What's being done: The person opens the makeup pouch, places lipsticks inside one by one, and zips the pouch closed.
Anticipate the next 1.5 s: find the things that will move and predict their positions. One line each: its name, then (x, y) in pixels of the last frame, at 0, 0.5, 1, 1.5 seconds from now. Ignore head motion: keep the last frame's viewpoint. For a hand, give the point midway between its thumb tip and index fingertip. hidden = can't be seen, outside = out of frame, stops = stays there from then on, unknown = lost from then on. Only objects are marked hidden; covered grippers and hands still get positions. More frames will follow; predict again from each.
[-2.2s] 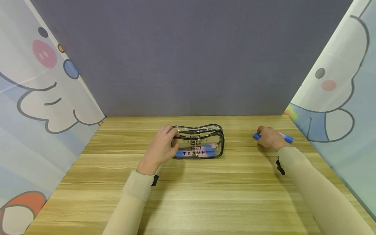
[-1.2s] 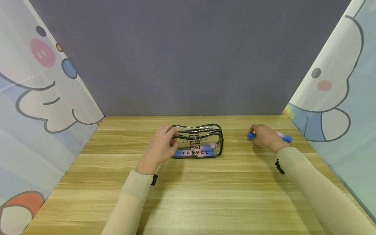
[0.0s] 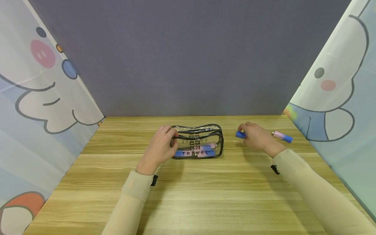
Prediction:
blue and pink lipstick tube: (246, 136) (241, 135) (238, 133) (236, 131)
right hand: (244, 137) (240, 135) (237, 133) (235, 131)

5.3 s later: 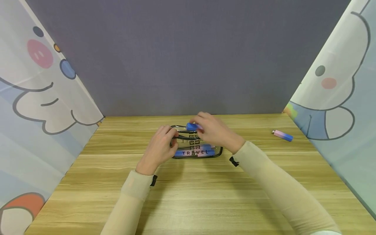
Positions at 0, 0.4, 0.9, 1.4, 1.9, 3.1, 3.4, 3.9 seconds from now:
blue and pink lipstick tube: (197, 128) (194, 130) (192, 132) (193, 136) hidden hidden hidden hidden
right hand: (193, 128) (191, 130) (188, 131) (188, 133) (192, 132) (218, 124) (226, 122) (239, 121)

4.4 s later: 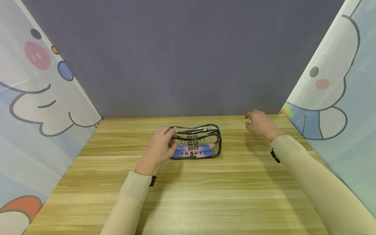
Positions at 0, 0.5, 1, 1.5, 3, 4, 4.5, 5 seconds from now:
blue and pink lipstick tube: hidden hidden hidden (278, 133) (274, 137) (261, 136) (251, 133) (244, 134)

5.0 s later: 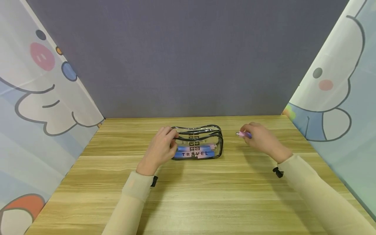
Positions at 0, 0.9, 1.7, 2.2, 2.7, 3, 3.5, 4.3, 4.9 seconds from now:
blue and pink lipstick tube: (246, 135) (235, 127) (228, 122) (221, 120) (214, 120) (208, 119) (200, 123) (194, 131) (193, 133)
right hand: (244, 136) (234, 128) (226, 123) (219, 121) (210, 121) (204, 120) (196, 123) (190, 131) (189, 135)

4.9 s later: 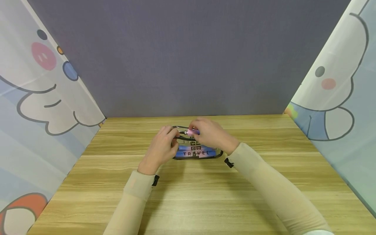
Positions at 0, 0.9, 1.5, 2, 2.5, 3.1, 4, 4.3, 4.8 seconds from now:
right hand: (190, 134) (192, 133) (204, 127) (214, 125) (222, 130) (226, 137) (224, 145) stops

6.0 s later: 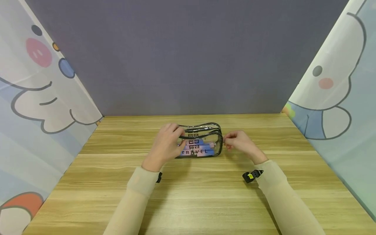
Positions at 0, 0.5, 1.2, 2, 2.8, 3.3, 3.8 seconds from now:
left hand: (183, 140) (193, 140) (209, 136) stops
right hand: (225, 142) (225, 143) (224, 142) (225, 140) (226, 135) (224, 131) (221, 129)

